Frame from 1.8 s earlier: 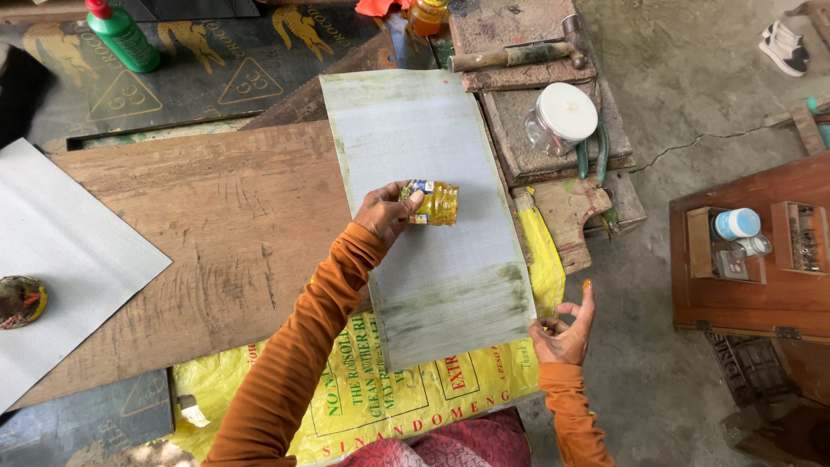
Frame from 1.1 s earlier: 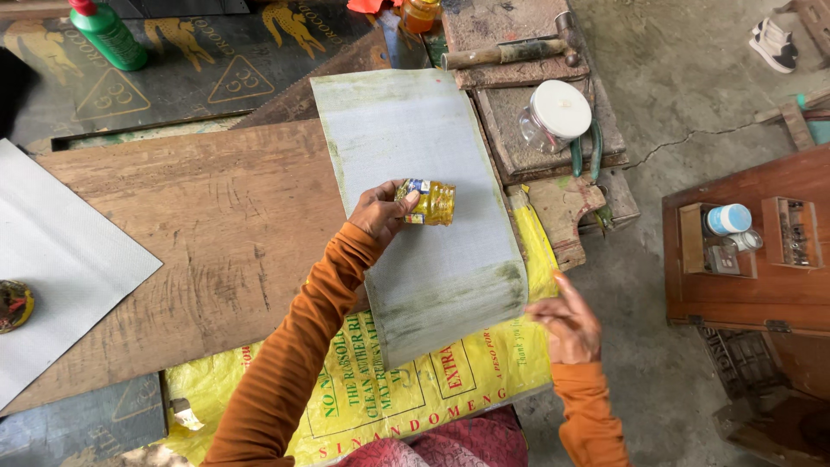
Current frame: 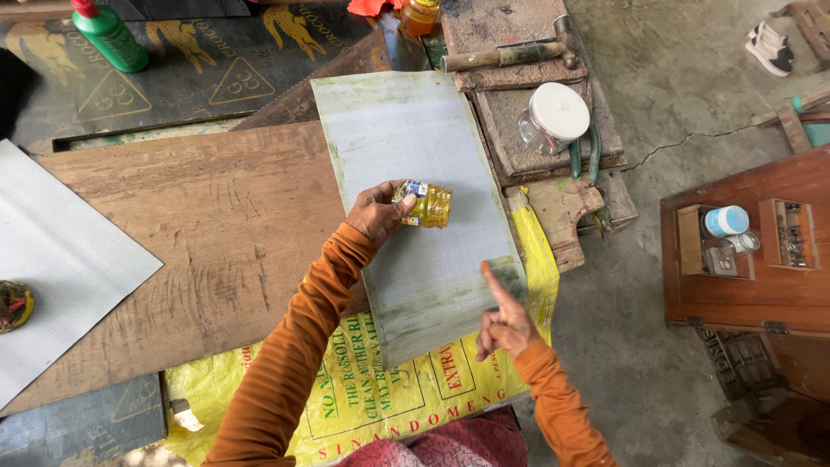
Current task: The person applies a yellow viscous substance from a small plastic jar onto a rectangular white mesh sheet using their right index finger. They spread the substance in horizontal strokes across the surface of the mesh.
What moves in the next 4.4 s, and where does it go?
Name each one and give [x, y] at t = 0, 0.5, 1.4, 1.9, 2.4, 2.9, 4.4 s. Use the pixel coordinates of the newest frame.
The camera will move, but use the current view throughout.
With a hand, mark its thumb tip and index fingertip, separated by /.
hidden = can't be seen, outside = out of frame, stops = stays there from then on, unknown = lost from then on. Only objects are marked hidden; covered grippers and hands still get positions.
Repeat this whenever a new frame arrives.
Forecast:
right hand: [488, 328]/[489, 266] [416, 351]/[387, 290] [517, 277]/[504, 236] [467, 245]/[442, 219] [457, 248]/[441, 235] [524, 265]/[506, 250] [412, 339]/[377, 280]

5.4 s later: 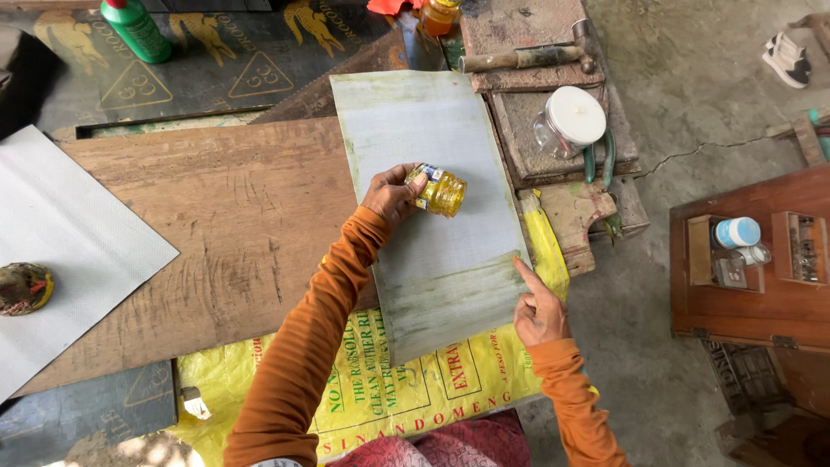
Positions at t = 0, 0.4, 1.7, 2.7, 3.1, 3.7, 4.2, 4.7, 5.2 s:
small plastic jar of yellow glue: [437, 191] [439, 190] [436, 190] [435, 190] [439, 191] [435, 195] [444, 200] [438, 195] [459, 203]
left hand: [421, 180]/[425, 168] [422, 180]/[427, 169] [418, 183]/[422, 169] [420, 178]/[425, 167] [423, 180]/[429, 168] [420, 182]/[427, 174] [429, 188]/[434, 179] [418, 173]/[435, 175] [438, 176]/[463, 175]
right hand: [530, 308]/[518, 261] [523, 309]/[520, 250] [481, 311]/[472, 258] [527, 315]/[524, 259] [528, 323]/[526, 266] [527, 315]/[585, 287] [541, 318]/[582, 287] [576, 311]/[608, 284] [477, 254]/[465, 223]

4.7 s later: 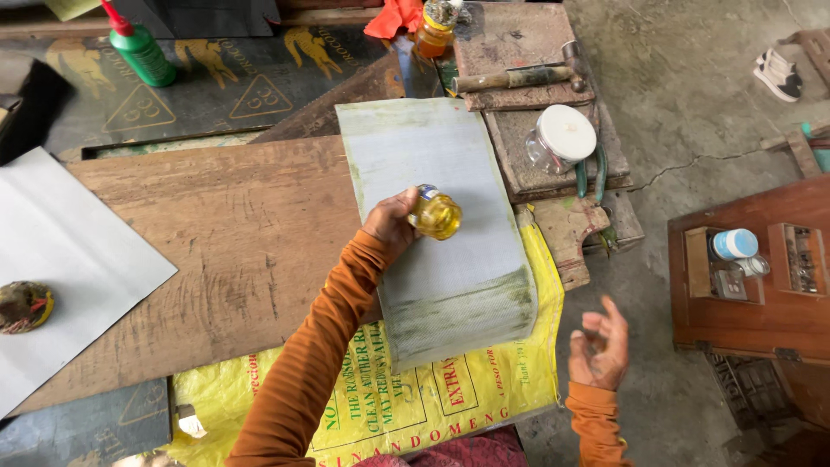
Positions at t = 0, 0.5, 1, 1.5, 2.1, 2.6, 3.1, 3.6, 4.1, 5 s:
small plastic jar of yellow glue: [434, 213] [454, 222] [455, 226] [444, 221] [428, 212] stops
left hand: [414, 191]/[432, 193] [433, 195]/[458, 194] [440, 203]/[455, 202] [423, 198]/[437, 203] [408, 192]/[419, 189] stops
right hand: [574, 328]/[605, 301] [472, 272]/[460, 241] [477, 267]/[473, 256] [503, 278]/[466, 256] [529, 327]/[532, 270] [521, 322]/[522, 265] [429, 353]/[427, 291] [505, 317]/[514, 266] [523, 313]/[522, 255] [424, 333]/[391, 302]

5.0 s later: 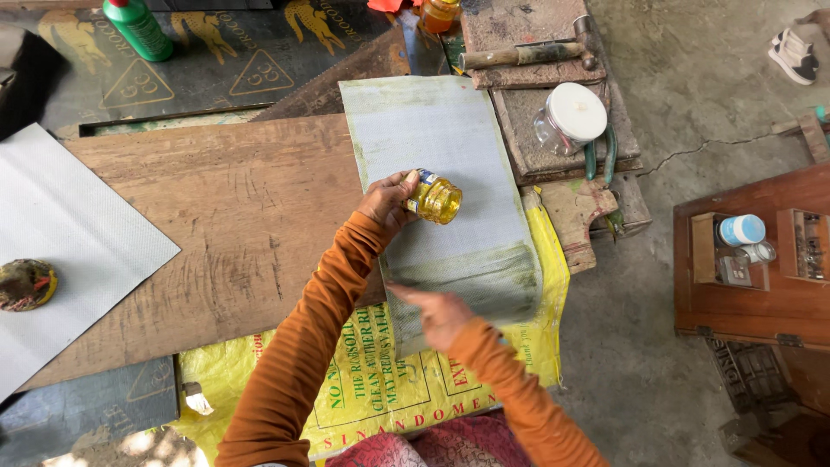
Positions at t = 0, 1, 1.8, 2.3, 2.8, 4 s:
small plastic jar of yellow glue: [432, 197] [434, 199] [435, 199] [432, 202] [433, 197] [450, 225]
rectangular white mesh sheet with greenish stains: [438, 211] [438, 211] [438, 211] [438, 211] [438, 211] [453, 232]
left hand: [411, 176]/[423, 175] [414, 180]/[425, 176] [415, 179]/[424, 175] [413, 179]/[422, 176] [414, 179]/[425, 176] [435, 205]/[443, 198]
right hand: [427, 317]/[395, 286] [544, 292]/[528, 244] [413, 320]/[394, 277] [477, 253]/[447, 222] [527, 316]/[520, 264] [556, 331]/[594, 297]

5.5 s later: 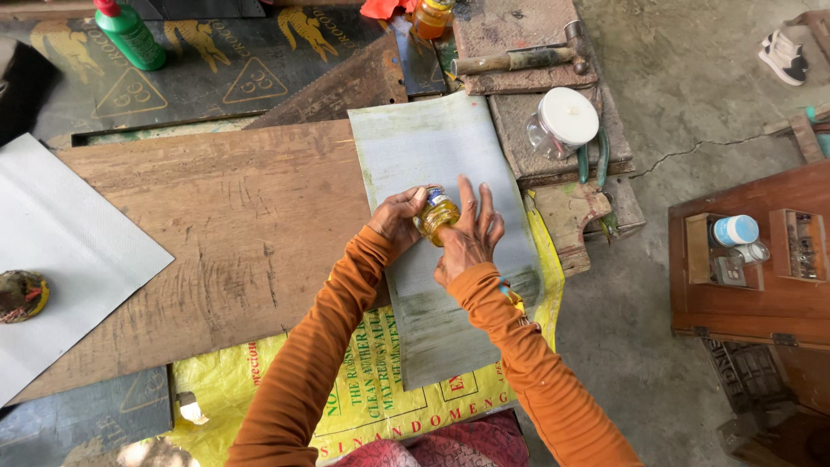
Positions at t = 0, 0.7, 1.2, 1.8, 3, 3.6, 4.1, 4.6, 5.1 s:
right hand: [450, 265]/[447, 246] [476, 256]/[461, 245] [496, 267]/[464, 251] [537, 325]/[537, 261] [494, 331]/[488, 269] [455, 317]/[439, 276] [527, 312]/[529, 254] [513, 313]/[498, 252] [423, 353]/[398, 287]

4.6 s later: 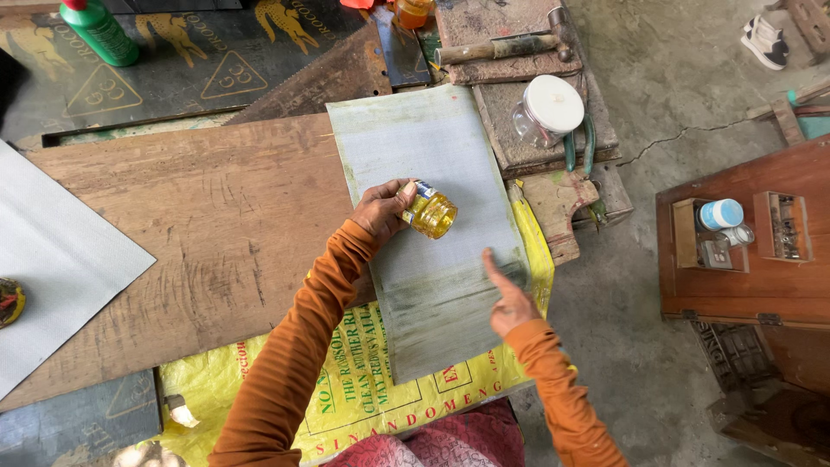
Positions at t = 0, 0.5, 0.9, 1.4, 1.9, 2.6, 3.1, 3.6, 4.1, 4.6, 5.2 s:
left hand: [411, 187]/[421, 184] [411, 187]/[419, 185] [405, 187]/[415, 184] [401, 186]/[411, 184] [403, 188]/[412, 185] [403, 190]/[412, 186] [401, 189]/[409, 185] [404, 189]/[412, 186] [404, 188]/[412, 185] [414, 199]/[423, 192] [414, 204]/[422, 196]
right hand: [505, 306]/[490, 246] [417, 349]/[390, 283] [425, 317]/[406, 286] [522, 294]/[514, 237] [502, 303]/[494, 250] [517, 300]/[511, 239] [524, 311]/[492, 260] [531, 317]/[572, 277] [510, 333]/[557, 297] [530, 349]/[565, 311] [556, 338]/[588, 303]

